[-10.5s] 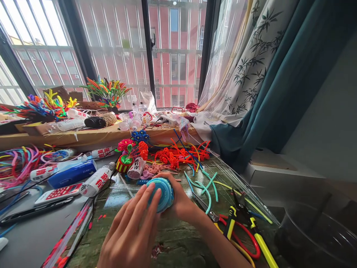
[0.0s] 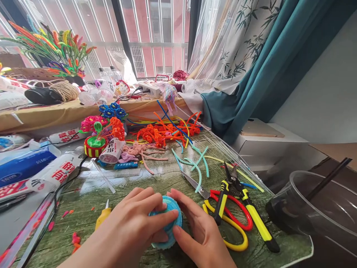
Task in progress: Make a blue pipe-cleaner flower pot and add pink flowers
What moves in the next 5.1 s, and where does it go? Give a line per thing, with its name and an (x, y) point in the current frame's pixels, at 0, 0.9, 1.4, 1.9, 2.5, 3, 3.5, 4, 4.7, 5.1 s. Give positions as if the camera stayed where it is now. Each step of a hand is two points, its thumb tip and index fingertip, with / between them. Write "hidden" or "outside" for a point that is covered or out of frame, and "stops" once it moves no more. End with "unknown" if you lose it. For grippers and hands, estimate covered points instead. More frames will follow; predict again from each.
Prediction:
blue pipe-cleaner flower pot: (166, 222) (164, 223) (165, 222) (164, 223) (167, 227) (167, 221) (166, 220) (156, 206) stops
right hand: (174, 228)/(174, 193) (170, 227)/(169, 197) (171, 229)/(169, 209) (179, 230)/(172, 210) (152, 251)/(173, 198) (153, 238)/(170, 198) (156, 238)/(168, 196) (152, 221)/(163, 184) (157, 221)/(165, 184) (155, 219)/(165, 185)

